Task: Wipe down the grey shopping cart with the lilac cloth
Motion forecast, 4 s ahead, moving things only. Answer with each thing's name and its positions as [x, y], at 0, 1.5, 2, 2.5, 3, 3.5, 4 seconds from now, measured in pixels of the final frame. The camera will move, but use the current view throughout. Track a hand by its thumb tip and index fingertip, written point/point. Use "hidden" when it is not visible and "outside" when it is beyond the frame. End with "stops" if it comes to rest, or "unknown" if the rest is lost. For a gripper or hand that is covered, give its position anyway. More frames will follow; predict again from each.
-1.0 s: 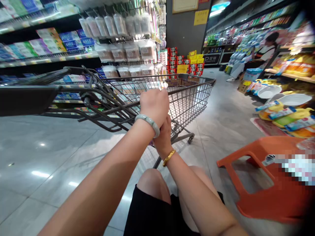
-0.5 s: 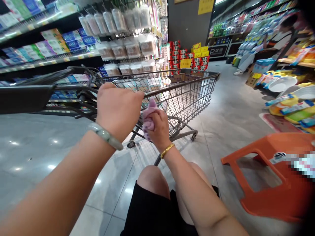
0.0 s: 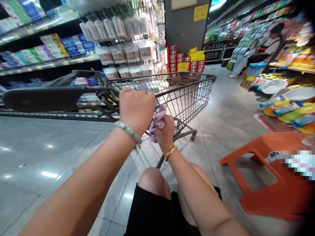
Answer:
grey shopping cart: [150, 104] [162, 98] [159, 98] [154, 104] [157, 104] [160, 107] [170, 111]
lilac cloth: [157, 123] [172, 108] [166, 100] [166, 109] [187, 116] [211, 132] [192, 138]
right hand: [157, 127]/[156, 123] [170, 112]/[170, 105] [166, 105]/[162, 95] [167, 108]/[165, 99] [191, 114]/[193, 105] [210, 135]/[216, 123] [197, 138]/[197, 130]

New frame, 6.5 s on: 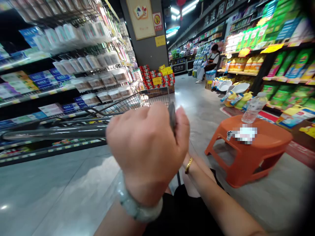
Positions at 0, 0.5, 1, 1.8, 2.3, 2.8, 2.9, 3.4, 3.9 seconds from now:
grey shopping cart: [133, 121] [136, 121] [147, 128] [145, 125] [142, 127] [152, 127] [155, 123] [158, 123] [166, 122]
lilac cloth: hidden hidden [201, 123] [184, 98] [154, 100] [161, 101] [174, 97] [172, 97] [158, 102]
left hand: [181, 112]/[166, 129] [192, 112]/[187, 111] [161, 117]/[137, 126] [130, 111]/[131, 104] [112, 111]/[107, 123] [139, 105]/[133, 110] [143, 104]/[136, 107] [137, 107]/[132, 115] [140, 104]/[135, 117]

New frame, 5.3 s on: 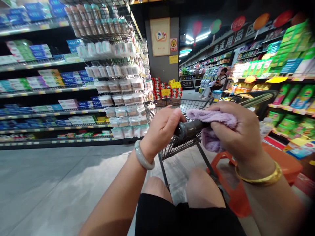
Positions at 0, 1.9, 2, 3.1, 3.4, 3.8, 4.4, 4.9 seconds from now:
grey shopping cart: [185, 128] [195, 137] [194, 138] [154, 135] [142, 132] [133, 133] [130, 131] [126, 136]
lilac cloth: [213, 126] hidden hidden [182, 127] [202, 110] [183, 109] [166, 115] [165, 126]
left hand: [181, 108]/[183, 126] [178, 130]/[168, 143] [179, 132]/[169, 144] [169, 123]/[163, 137] [164, 123]/[161, 134] [149, 125]/[144, 134] [151, 123]/[147, 131] [157, 125]/[152, 130]

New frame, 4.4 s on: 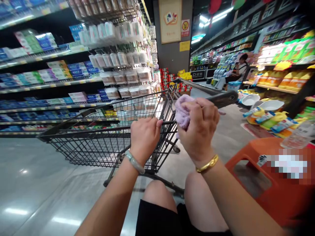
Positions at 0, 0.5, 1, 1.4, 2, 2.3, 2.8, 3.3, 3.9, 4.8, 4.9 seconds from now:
grey shopping cart: [135, 131] [131, 136] [130, 137] [136, 136] [139, 125] [142, 131] [148, 130] [153, 126] [157, 129] stops
lilac cloth: [184, 111] [180, 126] [174, 139] [167, 141] [170, 140] [179, 136] [177, 132] [177, 130] [180, 126] [176, 130] [185, 128]
left hand: [162, 121]/[157, 130] [170, 123]/[163, 130] [162, 125]/[164, 120] [139, 127]/[133, 138] [149, 122]/[143, 133] [164, 118]/[158, 126] [171, 117]/[170, 119] [159, 119]/[157, 128] [171, 119]/[168, 122] [163, 123]/[165, 122] [163, 123]/[165, 122]
right hand: [178, 121]/[177, 111] [172, 132]/[172, 127] [173, 140]/[171, 133] [167, 142]/[161, 136] [165, 143]/[161, 142] [176, 135]/[173, 132] [177, 130]/[176, 126] [175, 130]/[176, 125] [179, 124]/[179, 121] [178, 131]/[177, 125] [184, 127]/[184, 123]

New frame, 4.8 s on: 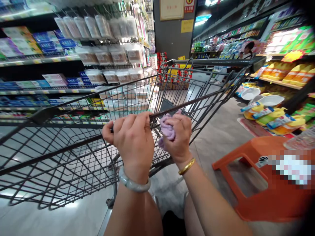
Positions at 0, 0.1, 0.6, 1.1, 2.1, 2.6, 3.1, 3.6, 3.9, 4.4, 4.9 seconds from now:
lilac cloth: [167, 128] [179, 126] [180, 126] [181, 125] [166, 128] [161, 129] [159, 132] [167, 128] [148, 135] [166, 127] [176, 130]
left hand: [147, 119]/[152, 117] [147, 119]/[152, 117] [151, 118]/[155, 116] [152, 118]/[156, 115] [153, 118]/[156, 111] [149, 121]/[157, 113] [136, 124]/[132, 135] [138, 124]/[134, 133] [138, 124]/[137, 133] [140, 124]/[138, 132] [144, 123]/[141, 129]
right hand: [169, 129]/[168, 122] [179, 124]/[178, 119] [177, 125]/[179, 120] [179, 124]/[181, 120] [166, 129]/[167, 124] [162, 129]/[161, 124] [161, 129]/[158, 124] [164, 127]/[163, 121] [152, 133]/[149, 127] [165, 127]/[163, 117] [173, 129]/[170, 123]

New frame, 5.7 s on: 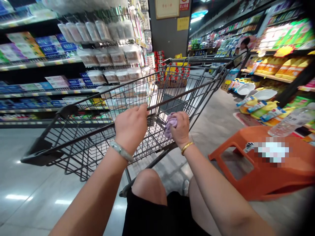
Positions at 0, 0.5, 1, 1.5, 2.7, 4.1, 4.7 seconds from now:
grey shopping cart: [143, 117] [144, 117] [146, 116] [146, 116] [158, 107] [166, 105] [168, 106]
lilac cloth: [171, 125] [169, 126] [146, 140] [144, 131] [156, 120] [153, 123] [163, 125]
left hand: [146, 111]/[145, 107] [126, 119]/[121, 128] [128, 118]/[121, 129] [132, 117]/[126, 125] [139, 116]/[141, 114] [147, 114]/[139, 123] [153, 111]/[144, 120]
right hand: [169, 124]/[167, 120] [170, 125]/[168, 121] [146, 140]/[142, 139] [136, 134]/[133, 134] [158, 117]/[155, 113] [154, 122]/[152, 119] [163, 122]/[163, 120]

